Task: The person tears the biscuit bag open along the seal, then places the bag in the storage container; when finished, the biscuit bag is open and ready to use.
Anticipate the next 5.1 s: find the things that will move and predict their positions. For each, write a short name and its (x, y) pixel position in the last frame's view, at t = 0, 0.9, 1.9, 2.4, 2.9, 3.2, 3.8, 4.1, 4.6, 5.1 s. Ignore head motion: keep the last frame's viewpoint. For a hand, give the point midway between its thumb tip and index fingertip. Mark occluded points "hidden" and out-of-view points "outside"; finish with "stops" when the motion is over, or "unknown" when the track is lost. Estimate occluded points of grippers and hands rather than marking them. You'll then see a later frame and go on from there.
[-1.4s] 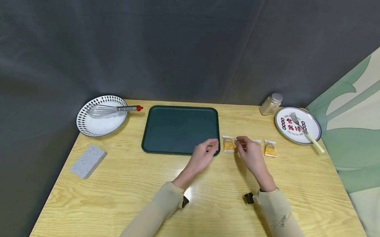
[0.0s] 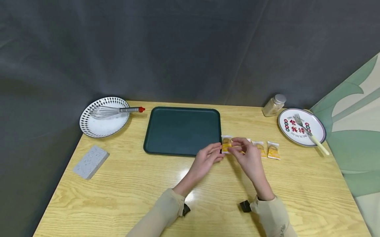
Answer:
yellow biscuit packet: (227, 144) (216, 154) (211, 159) (209, 157) (209, 158) (207, 156) (209, 154) (210, 153) (209, 152) (204, 149)
left hand: (225, 146) (219, 146) (216, 147) (216, 147) (217, 146) (215, 144) (216, 142) (216, 142) (216, 141) (208, 138)
right hand: (235, 144) (224, 154) (219, 149) (217, 148) (218, 147) (217, 147) (218, 148) (218, 149) (217, 150) (216, 147)

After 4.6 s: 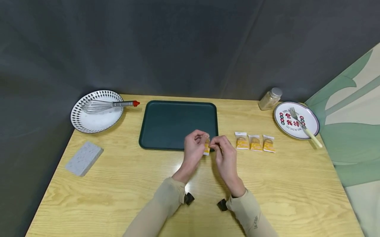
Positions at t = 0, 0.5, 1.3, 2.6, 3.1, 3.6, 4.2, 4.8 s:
yellow biscuit packet: (207, 147) (200, 145) (202, 140) (203, 142) (200, 141) stops
left hand: (212, 136) (204, 133) (201, 134) (201, 139) (204, 132) (230, 136) (239, 137) (238, 137)
right hand: (214, 145) (213, 142) (215, 138) (214, 137) (235, 132) (250, 132) (254, 136) (249, 135)

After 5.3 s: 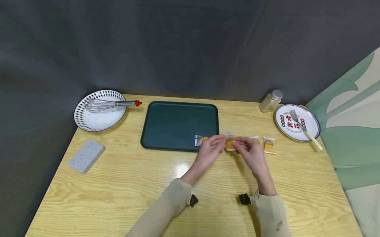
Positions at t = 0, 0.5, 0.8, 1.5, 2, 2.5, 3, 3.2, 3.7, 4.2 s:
yellow biscuit packet: (230, 142) (225, 147) (221, 149) (216, 152) stops
left hand: (230, 138) (227, 138) (225, 139) (222, 141) stops
right hand: (239, 142) (233, 149) (228, 151) (226, 147) stops

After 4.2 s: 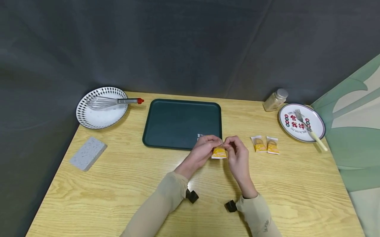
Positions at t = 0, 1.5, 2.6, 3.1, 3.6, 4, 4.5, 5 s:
yellow biscuit packet: (219, 152) (211, 143) (211, 130) (208, 127) (208, 127) (207, 127) (208, 127) (212, 129)
left hand: (227, 143) (218, 133) (208, 128) (204, 124) (204, 126) stops
right hand: (228, 144) (220, 150) (223, 131) (220, 127) (218, 126) (219, 125) (219, 123) (226, 124)

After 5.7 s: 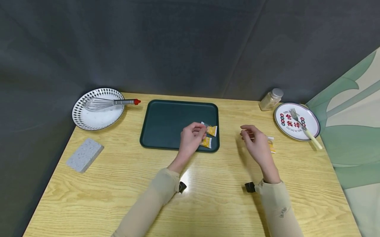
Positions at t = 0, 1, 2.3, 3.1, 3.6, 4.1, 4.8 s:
yellow biscuit packet: hidden (254, 143) (236, 142) (228, 152) (223, 150) (221, 151) (219, 154)
left hand: (211, 128) (257, 144) (234, 138) (231, 141) (227, 139) (228, 140) (228, 144)
right hand: (246, 129) (265, 139) (246, 145) (238, 146) (232, 141) (231, 142) (229, 146)

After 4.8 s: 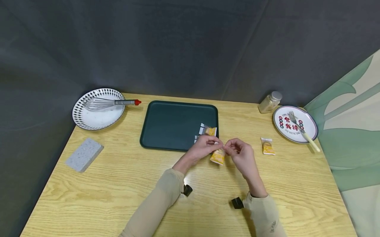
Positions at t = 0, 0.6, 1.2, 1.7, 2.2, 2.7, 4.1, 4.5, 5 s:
yellow biscuit packet: (218, 155) (216, 149) (214, 144) (210, 142) (208, 142) (207, 144) (185, 126) stops
left hand: (227, 146) (224, 138) (219, 134) (216, 133) (212, 131) (213, 134) (183, 124) stops
right hand: (229, 147) (227, 142) (221, 145) (217, 151) (215, 152) (222, 135) (196, 123) (196, 123) (196, 120)

